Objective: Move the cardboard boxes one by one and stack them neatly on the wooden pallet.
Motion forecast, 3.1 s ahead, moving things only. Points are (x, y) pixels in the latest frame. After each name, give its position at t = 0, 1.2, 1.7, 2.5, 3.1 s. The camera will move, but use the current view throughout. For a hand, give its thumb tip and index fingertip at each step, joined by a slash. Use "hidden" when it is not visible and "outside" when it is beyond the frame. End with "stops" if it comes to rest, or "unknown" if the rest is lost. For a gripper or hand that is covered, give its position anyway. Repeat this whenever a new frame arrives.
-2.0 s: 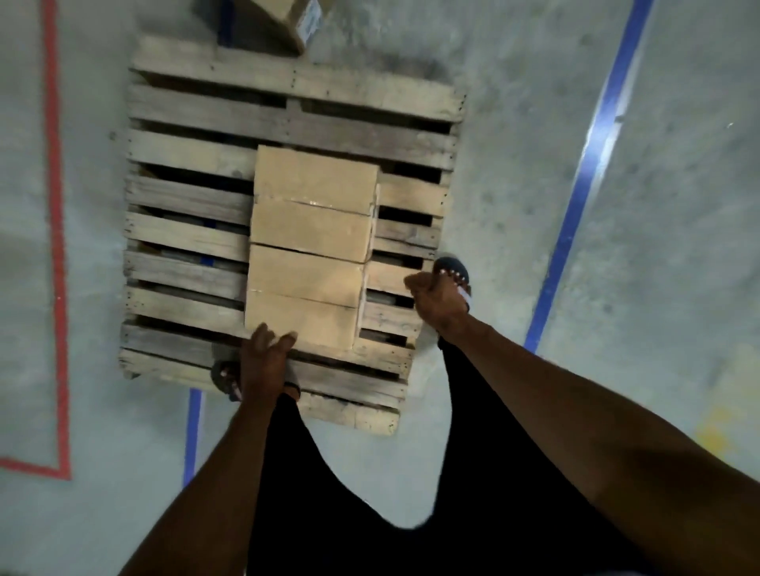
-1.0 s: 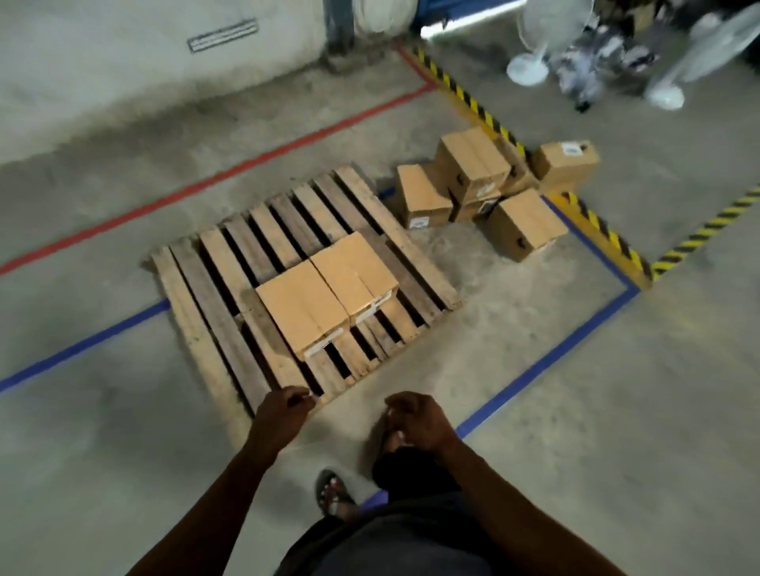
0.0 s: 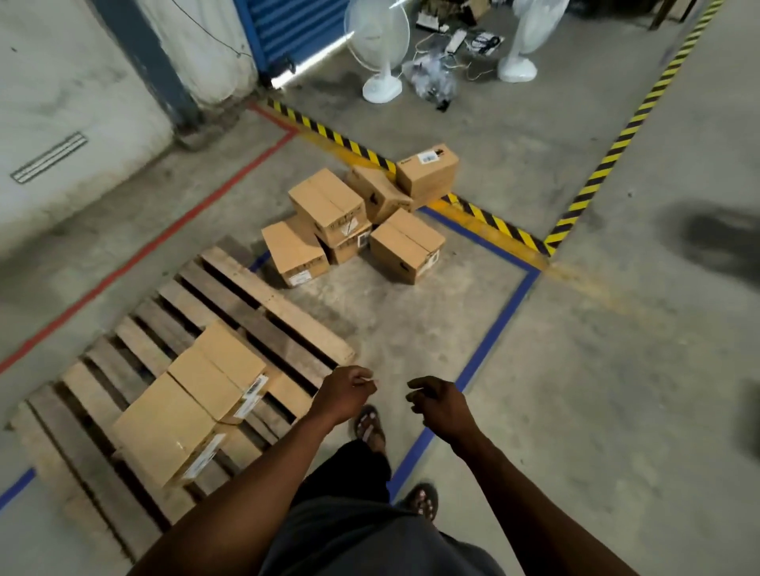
cardboard box with barcode labels: (328, 207) (328, 207) (328, 207) (327, 202) (319, 192)
left hand: (379, 384)/(372, 380) (389, 195)/(390, 204) (365, 170)/(369, 171) (331, 220)/(327, 218) (302, 189)/(298, 202)
right hand: (417, 399)/(407, 391) (463, 163)/(456, 158) (419, 134)/(415, 137) (356, 197)/(363, 195) (329, 162)/(324, 160)

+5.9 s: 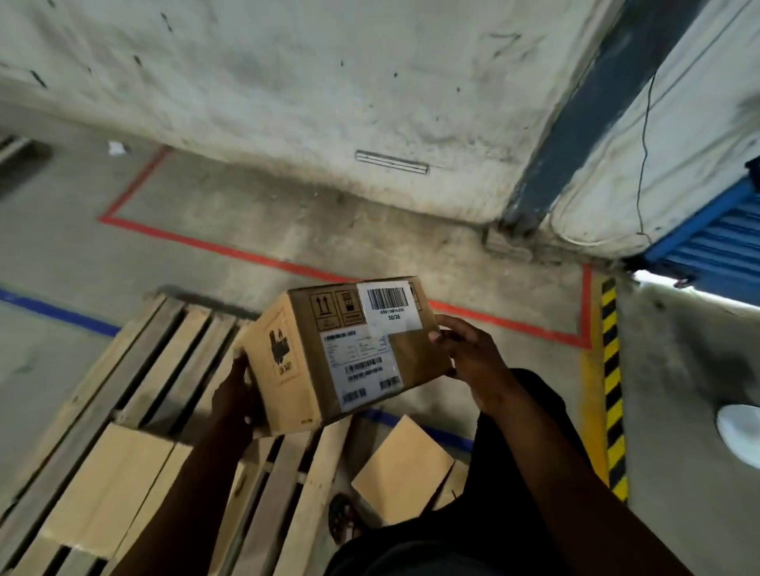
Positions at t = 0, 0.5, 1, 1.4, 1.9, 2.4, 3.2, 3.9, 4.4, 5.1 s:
cardboard box with barcode labels: (344, 353) (388, 282) (422, 227) (378, 241) (338, 236) (284, 253) (258, 382) (256, 424) (259, 429) (244, 442)

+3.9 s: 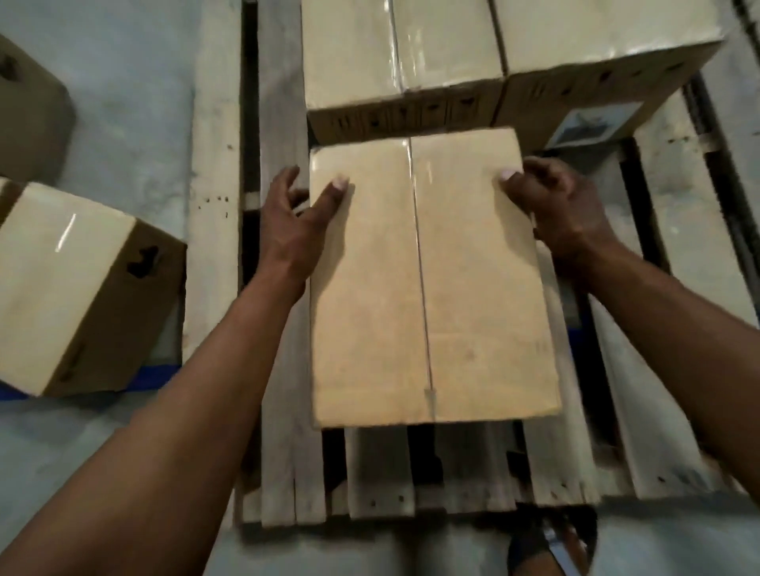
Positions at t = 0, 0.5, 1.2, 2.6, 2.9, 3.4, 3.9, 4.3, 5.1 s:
cardboard box with barcode labels: (427, 279) (433, 301) (431, 276) (433, 258) (436, 258) (431, 265) (413, 252) stops
left hand: (345, 179)/(301, 163) (318, 118)/(355, 135) (319, 85)/(353, 89) (313, 71)/(343, 84) (326, 90)/(335, 105) (308, 106)/(314, 110) (290, 91)/(295, 91) (198, 113)/(201, 115) outside
right hand: (504, 171)/(507, 170) (491, 191)/(489, 209) (487, 121)/(489, 164) (521, 94)/(531, 117) (503, 99)/(499, 115) (539, 120)/(502, 113) (479, 103)/(459, 69) (268, 132)/(247, 127) (10, 273)/(23, 265)

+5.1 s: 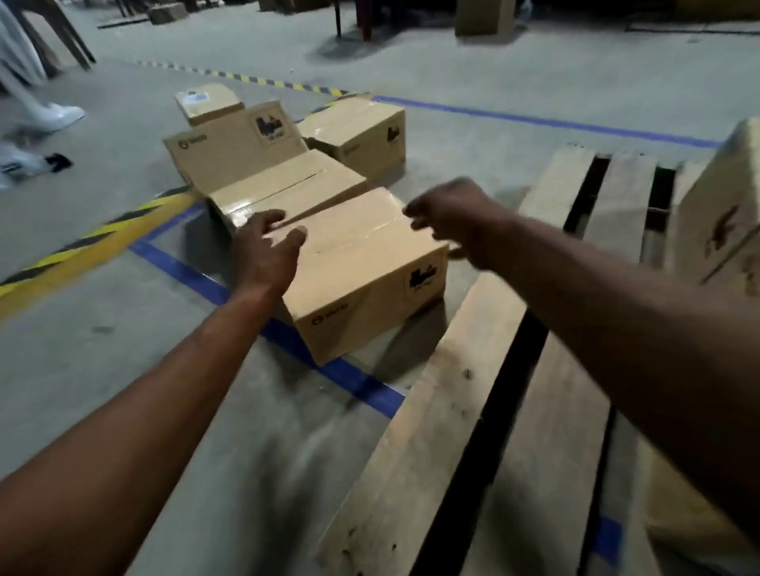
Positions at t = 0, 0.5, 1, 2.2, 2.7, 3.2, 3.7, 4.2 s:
taped PICO cardboard box: (362, 271) (354, 269) (326, 289) outside hidden hidden hidden hidden
left hand: (306, 222)/(288, 216) (315, 305)/(293, 319) (344, 307)/(310, 251) outside unknown
right hand: (409, 213)/(410, 216) (409, 271)/(431, 248) (411, 217)/(440, 220) outside unknown

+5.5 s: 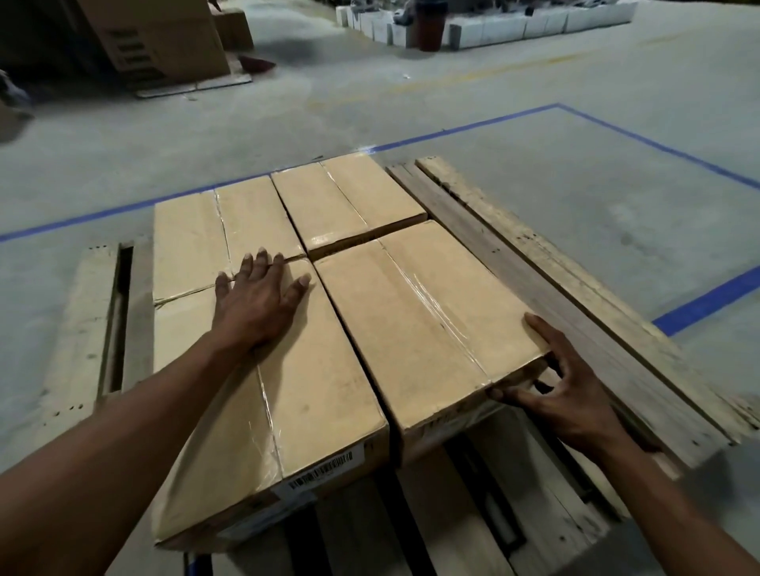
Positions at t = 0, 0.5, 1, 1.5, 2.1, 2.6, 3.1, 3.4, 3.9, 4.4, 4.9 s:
taped PICO cardboard box: (427, 333) (417, 329) (416, 326) (424, 323) (429, 319) (428, 321) (430, 321) (424, 326) (418, 301) stops
left hand: (304, 278)/(278, 255) (301, 277)/(276, 253) (302, 276)/(278, 254) (315, 255)/(299, 243) (283, 243)/(287, 249) (322, 199)/(305, 211) (325, 198)/(308, 212) (317, 244)/(277, 223) (319, 263)/(288, 240) (317, 269)/(296, 248) unknown
right hand: (498, 401)/(523, 314) (480, 389)/(510, 307) (481, 381)/(510, 304) (456, 281)/(469, 245) (409, 187)/(413, 203) (426, 219)/(417, 218) (430, 218)/(421, 218) (399, 219)/(416, 211) (367, 245)/(389, 220) (357, 254)/(379, 225) unknown

